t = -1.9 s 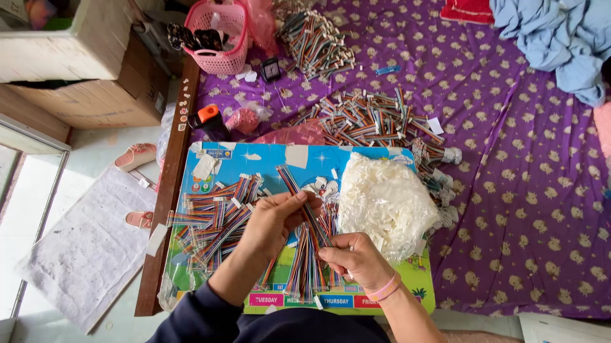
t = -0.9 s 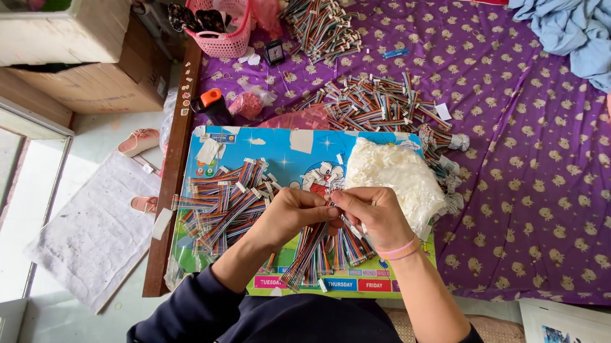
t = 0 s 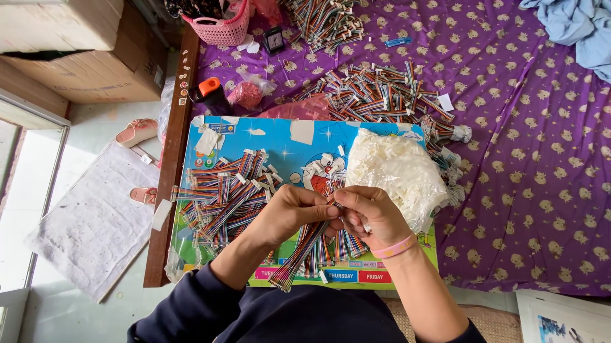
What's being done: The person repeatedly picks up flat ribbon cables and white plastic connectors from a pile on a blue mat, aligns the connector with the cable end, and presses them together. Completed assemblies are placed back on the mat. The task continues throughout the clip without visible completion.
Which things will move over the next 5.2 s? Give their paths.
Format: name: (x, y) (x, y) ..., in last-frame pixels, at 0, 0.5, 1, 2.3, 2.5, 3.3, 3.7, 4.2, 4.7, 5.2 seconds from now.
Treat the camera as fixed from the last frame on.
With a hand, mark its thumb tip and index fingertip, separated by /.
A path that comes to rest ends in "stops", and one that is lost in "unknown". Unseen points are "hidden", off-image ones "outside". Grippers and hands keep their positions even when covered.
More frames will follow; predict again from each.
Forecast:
multicolored ribbon cable: (305, 244) (301, 246) (301, 238) (299, 239) (298, 236) (287, 226) stops
handful of white plastic connectors: (366, 228) (362, 229) (362, 228) (359, 233) (360, 234) (365, 240) (366, 241) (370, 245) (375, 247) (360, 219)
small white plastic connector: hidden hidden hidden hidden (348, 209) (335, 212) (337, 216) (336, 217) (337, 219) (331, 214)
left hand: (338, 212)/(336, 221) (337, 213)/(335, 222) (333, 205)/(335, 216) (332, 221)/(332, 229) (333, 217)/(333, 227) (324, 224)/(325, 228) (324, 227)/(324, 231) (323, 226)/(321, 230) (325, 228)/(321, 233) (325, 223)/(321, 233)
right hand: (341, 193)/(334, 198) (340, 196)/(334, 201) (343, 189)/(345, 213) (344, 214)/(337, 202) (344, 213)/(336, 193) (347, 216)/(336, 208) (344, 218)/(336, 212) (341, 219)/(335, 212) (343, 223)/(337, 216) (335, 220)/(332, 216)

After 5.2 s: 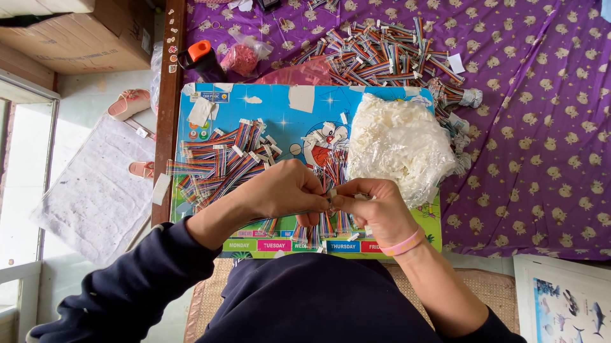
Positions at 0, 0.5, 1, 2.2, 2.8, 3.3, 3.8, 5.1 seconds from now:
multicolored ribbon cable: (284, 211) (283, 208) (287, 195) (214, 157) stops
multicolored ribbon cable: hidden hidden hidden (312, 174) (329, 188) (336, 174) (328, 152) (323, 219)
small white plastic connector: (332, 195) (324, 198) (329, 182) (242, 137) stops
left hand: (326, 205)/(323, 215) (315, 206)/(314, 220) (320, 188)/(312, 199) (316, 189)/(309, 196) (329, 196)/(323, 208) (343, 192)/(344, 194) (344, 187)/(345, 195) (348, 191)/(345, 198)
right hand: (337, 199)/(334, 196) (326, 202)/(323, 201) (334, 189)/(333, 182) (326, 210)/(329, 224) (350, 200)/(353, 220) (348, 199)/(344, 205) (346, 203)/(350, 209) (350, 166)/(346, 177)

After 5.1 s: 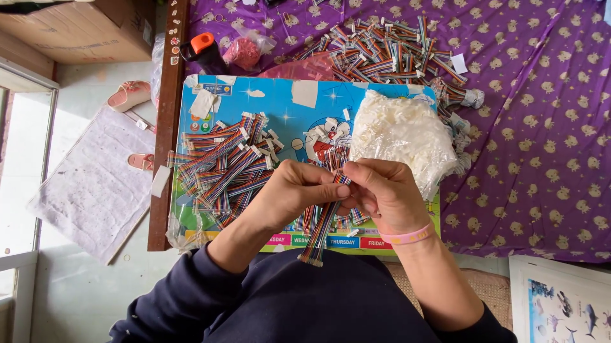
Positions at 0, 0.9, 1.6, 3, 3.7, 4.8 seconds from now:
multicolored ribbon cable: (325, 219) (308, 224) (298, 224) (277, 218) stops
small white plastic connector: hidden hidden (355, 193) (340, 210) stops
left hand: (350, 192)/(348, 199) (342, 207)/(343, 215) (330, 210)/(334, 216) (326, 219)/(325, 224) stops
right hand: (352, 166)/(349, 178) (346, 185)/(339, 177) (342, 203)/(330, 188) (344, 215)/(337, 207) (341, 208)/(337, 201) (347, 216)/(339, 204)

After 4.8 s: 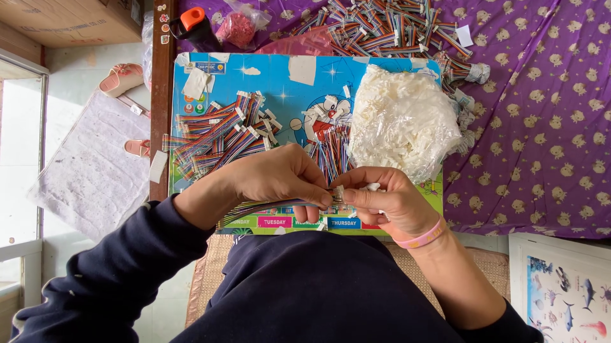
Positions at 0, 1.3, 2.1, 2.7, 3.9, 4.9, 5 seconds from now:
multicolored ribbon cable: (279, 203) (292, 201) (293, 199) (294, 198) (288, 212) (282, 205) (282, 205)
handful of white plastic connectors: (373, 189) (379, 207) (378, 206) hidden (384, 196) (384, 205) (384, 205)
small white plastic connector: (340, 194) hidden hidden hidden (349, 182) (346, 193) (346, 193)
left hand: (330, 202)/(330, 207) (334, 190)/(338, 196) (334, 185)/(338, 191) (330, 181)/(335, 193) (333, 207)/(335, 209) stops
right hand: (349, 199)/(341, 186) (359, 186)/(346, 183) (358, 178)/(347, 178) (350, 181)/(343, 177) (356, 190)/(345, 170) (355, 200)/(346, 191) (355, 201)/(346, 191)

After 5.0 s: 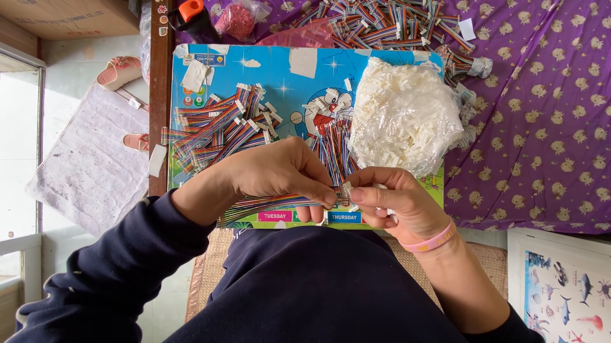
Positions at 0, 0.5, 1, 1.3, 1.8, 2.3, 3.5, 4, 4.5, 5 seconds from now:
multicolored ribbon cable: (283, 201) (280, 202) (280, 203) (281, 203) (281, 200) (282, 198) (291, 190) (303, 177) (247, 158) (250, 159)
handful of white plastic connectors: (386, 202) (382, 191) (379, 187) (372, 190) (373, 192) (372, 193) (368, 186) hidden hidden hidden
small white plastic connector: (347, 190) (346, 191) (343, 189) (339, 190) (339, 192) (339, 191) (337, 180) (341, 168) (308, 159) (280, 151)
left hand: (334, 204)/(335, 207) (332, 199)/(334, 206) (333, 196)/(334, 202) (331, 197)/(330, 206) (325, 190)/(323, 209) (326, 190)/(324, 206) (327, 186)/(325, 205) (326, 177)/(321, 190) (292, 151)/(286, 126) (325, 180)/(332, 183)
right hand: (357, 197)/(347, 188) (352, 198)/(346, 188) (346, 191)/(343, 183) (340, 195)/(340, 185) (341, 197)/(340, 188) (340, 196)/(340, 188) (338, 187)/(338, 179) (345, 174)/(342, 168) (365, 169)/(361, 186) (346, 181)/(346, 183)

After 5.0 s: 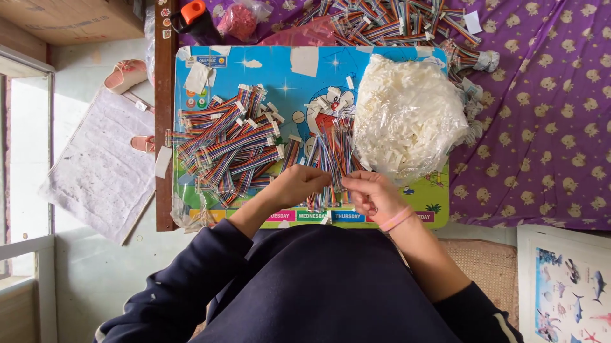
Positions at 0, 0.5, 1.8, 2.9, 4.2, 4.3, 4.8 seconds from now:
multicolored ribbon cable: (337, 160) (358, 133) (328, 194) (321, 194) (311, 190) (306, 188) (300, 202)
handful of white plastic connectors: hidden hidden hidden hidden (376, 190) (369, 178) (375, 196)
left hand: (325, 180)/(332, 183) (347, 170)/(347, 177) (362, 162)/(358, 176) (355, 163)/(358, 174) (343, 160)/(343, 173) (335, 154)/(338, 166) (336, 184)/(337, 192)
right hand: (347, 181)/(347, 183) (348, 184)/(352, 196) (363, 139)/(356, 154) (361, 144)/(354, 145) (361, 140)/(348, 161) (373, 130)/(338, 136) (355, 171)/(343, 158)

